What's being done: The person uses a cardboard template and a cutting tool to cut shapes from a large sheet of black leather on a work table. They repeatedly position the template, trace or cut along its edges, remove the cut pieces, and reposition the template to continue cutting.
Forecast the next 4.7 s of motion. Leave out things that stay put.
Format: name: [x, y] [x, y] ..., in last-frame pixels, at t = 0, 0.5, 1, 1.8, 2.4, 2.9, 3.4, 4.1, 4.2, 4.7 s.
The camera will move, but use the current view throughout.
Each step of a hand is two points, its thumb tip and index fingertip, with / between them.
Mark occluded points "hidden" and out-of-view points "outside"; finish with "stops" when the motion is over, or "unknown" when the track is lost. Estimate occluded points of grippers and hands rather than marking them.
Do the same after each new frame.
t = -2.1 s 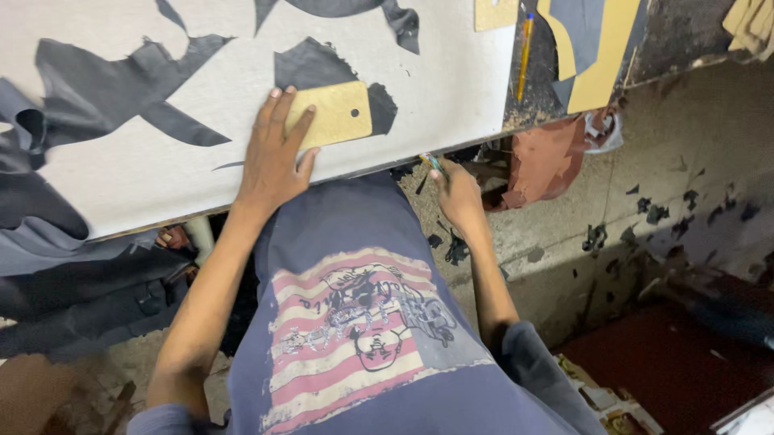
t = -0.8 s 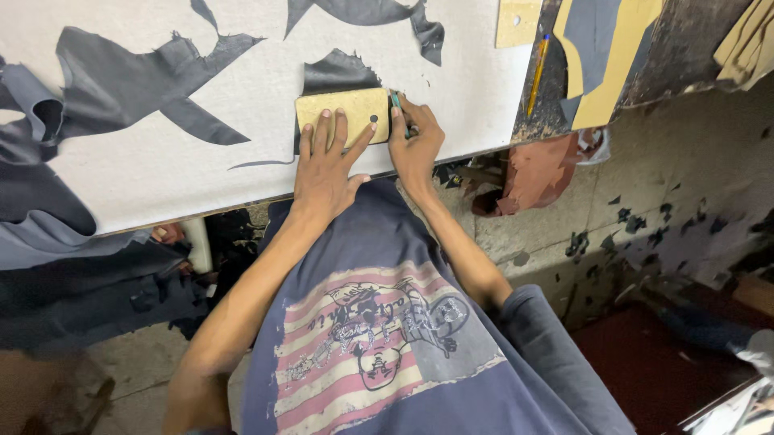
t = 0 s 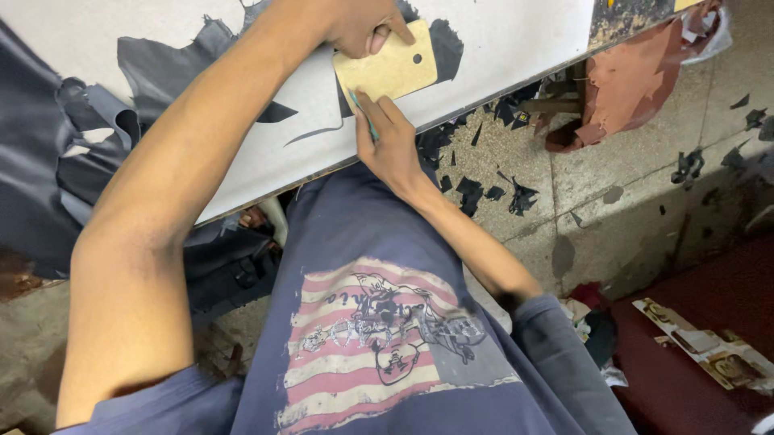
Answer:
small rectangular cardboard template: [387, 66] [378, 76] [369, 176] [306, 198] [285, 208] [81, 358] hidden hidden hidden hidden
teal cutting knife: [364, 115] [380, 85] [396, 54] outside [383, 148] [425, 2] [493, 66] [436, 118] [374, 88] [382, 212]
rectangular black leather piece: hidden hidden [342, 100] outside hidden hidden hidden hidden hidden hidden
triangular black leather scrap: [324, 117] [324, 117] [324, 117] [324, 117] [324, 117] [324, 117] [324, 117] [324, 117] [324, 117] [377, 242]
small black leather scrap: [446, 48] [446, 48] [446, 48] [446, 48] [446, 48] [446, 48] [487, 87] hidden hidden hidden
long jagged black leather scrap: outside outside outside outside outside outside [433, 21] hidden hidden hidden
large branching black leather scrap: [169, 73] [169, 73] [169, 73] [169, 73] [169, 73] [169, 73] [169, 73] [186, 99] [163, 124] [189, 188]
left hand: [355, 39]/[400, 30] [362, 55]/[404, 44] [349, 207]/[371, 171] [317, 209]/[300, 202] [295, 228]/[287, 222] [106, 364]/[85, 363] outside [206, 169]/[188, 152] [181, 173]/[119, 156] [226, 173]/[231, 169]
right hand: [360, 113]/[358, 89] [358, 149]/[356, 130] [371, 83]/[394, 69] outside [382, 164]/[379, 150] [407, 46]/[413, 20] [470, 87]/[478, 74] [420, 134]/[430, 113] [344, 99]/[364, 69] [375, 228]/[385, 213]

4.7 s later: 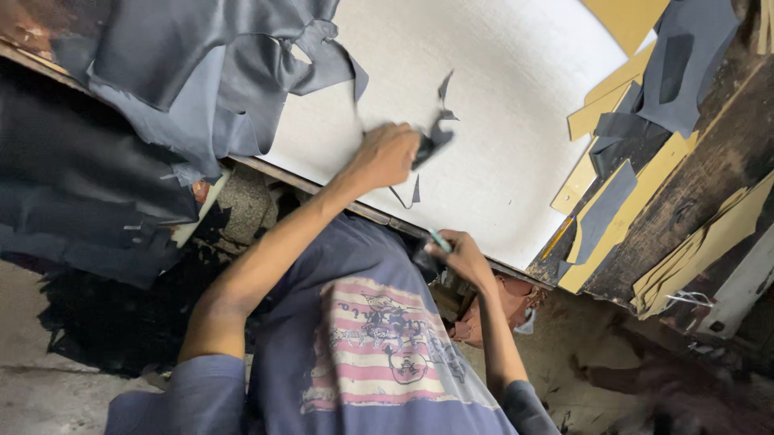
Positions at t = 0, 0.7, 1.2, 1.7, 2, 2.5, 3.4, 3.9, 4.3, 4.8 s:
teal cutting knife: [439, 240] [307, 98] [353, 97] [386, 159] [341, 135] [411, 192] hidden hidden hidden [644, 280]
large black leather sheet: [200, 66] [155, 88] [171, 83] [187, 106] [189, 109] [210, 101] [443, 135] [484, 164] [539, 222] [551, 218]
large branching black leather scrap: [426, 139] [380, 182] [380, 182] [380, 182] [380, 182] [398, 168] hidden hidden hidden hidden
left hand: [406, 148]/[409, 149] [270, 82]/[251, 40] [261, 82]/[250, 35] [304, 144]/[311, 126] [316, 141]/[320, 118] [312, 134]/[315, 112] [474, 211]/[489, 183] [440, 9]/outside [473, 82]/[474, 73] [268, 68]/[263, 54]
right hand: [431, 247]/[436, 243] [322, 134]/[319, 84] [349, 103]/[364, 102] [382, 171]/[390, 150] [335, 167]/[355, 129] [425, 223]/[424, 187] [468, 225]/[474, 213] [490, 276]/[497, 269] [497, 326]/[504, 316] [593, 279]/[601, 267]

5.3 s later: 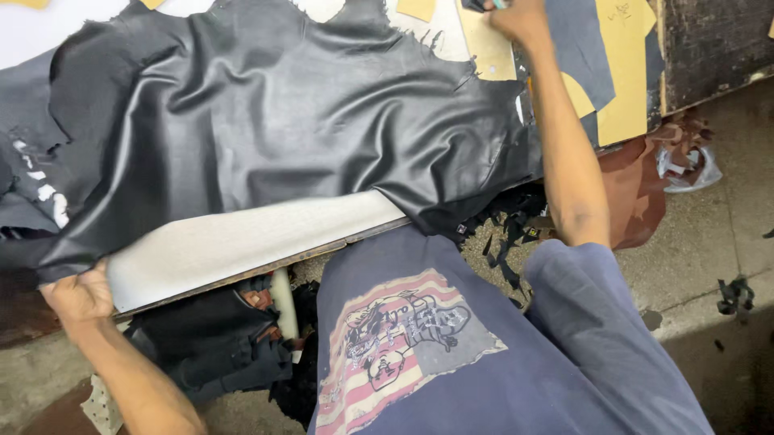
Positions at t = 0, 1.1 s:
teal cutting knife: [498, 4] [540, 13]
large black leather sheet: [290, 127] [252, 133]
left hand: [69, 264]/[40, 238] [27, 267]/[21, 265]
right hand: [487, 11]/[494, 5] [486, 95]/[492, 97]

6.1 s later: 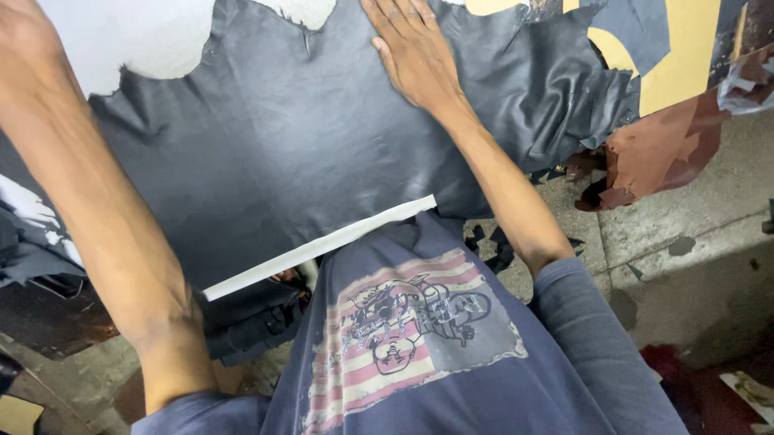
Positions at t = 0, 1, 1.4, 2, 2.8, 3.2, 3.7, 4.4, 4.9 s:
large curved cardboard template: hidden [399, 155] [355, 139] [241, 184] [237, 168] [187, 223] [270, 135] [288, 136] [273, 143]
right hand: [376, 41]/[367, 1] [506, 174]/[512, 154] [468, 155]/[470, 133] [415, 149]/[417, 131] [402, 136]/[422, 111] [286, 322]/[251, 294] [427, 141]/[438, 96] [417, 194]/[410, 179] [419, 61]/[442, 4]

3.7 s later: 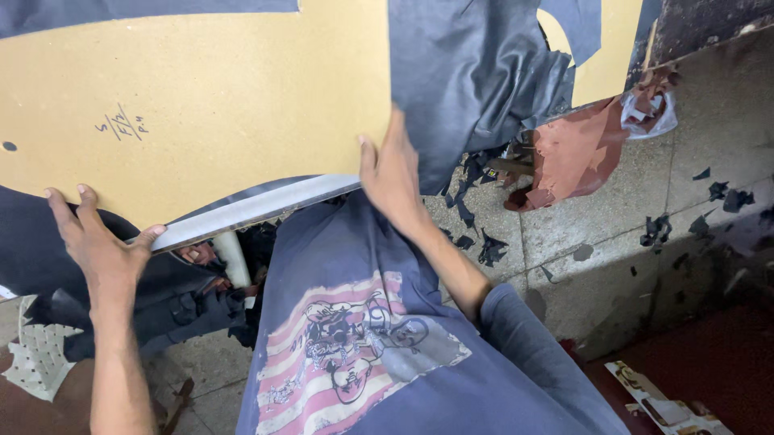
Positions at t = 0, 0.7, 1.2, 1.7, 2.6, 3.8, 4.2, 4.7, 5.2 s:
large curved cardboard template: [193, 109] [212, 120] [197, 120] [180, 136] [191, 120] [199, 101] [206, 118] [186, 117] [275, 56]
left hand: [164, 233]/[84, 199] [340, 183]/[310, 161] [304, 179]/[303, 183] [300, 180]/[285, 155] [211, 185]/[209, 164] [107, 189]/[49, 154] [82, 194]/[10, 160] [5, 192]/outside [271, 171]/[253, 141]
right hand: [361, 146]/[377, 105] [343, 201]/[336, 187] [366, 61]/[395, 8] [366, 72]/[384, 14] [384, 163]/[396, 121] [413, 135]/[423, 97] [384, 128]/[403, 83] [372, 147]/[384, 53] [352, 148]/[368, 49]

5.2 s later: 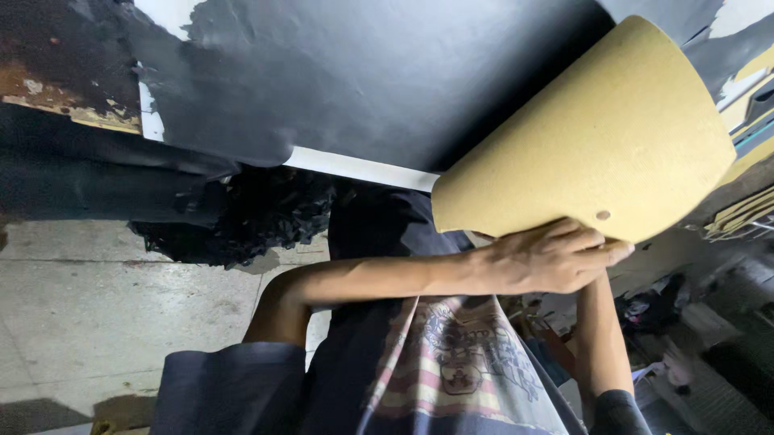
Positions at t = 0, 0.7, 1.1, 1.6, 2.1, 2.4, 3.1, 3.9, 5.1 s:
teal cutting knife: [752, 124] [752, 124] [752, 124] [752, 124] [752, 124] [752, 124] [752, 124] outside [748, 154]
large curved cardboard template: [599, 145] [498, 120] [464, 101] [487, 108] [632, 210] [601, 200] [516, 102] [520, 113] [493, 147]
left hand: [598, 265]/[628, 250] [401, 171]/[405, 150] [357, 173]/[352, 139] [362, 163]/[354, 136] [543, 281]/[554, 284] [520, 262]/[531, 264] [458, 152]/[425, 92] [458, 162]/[459, 65] [467, 211]/[440, 104]
right hand: [540, 220]/[623, 176] [537, 209]/[615, 165] [534, 209]/[618, 168] [534, 217]/[606, 167] [554, 222]/[628, 169] [560, 230]/[631, 179] [568, 222]/[626, 186] outside [756, 153]/[753, 165]

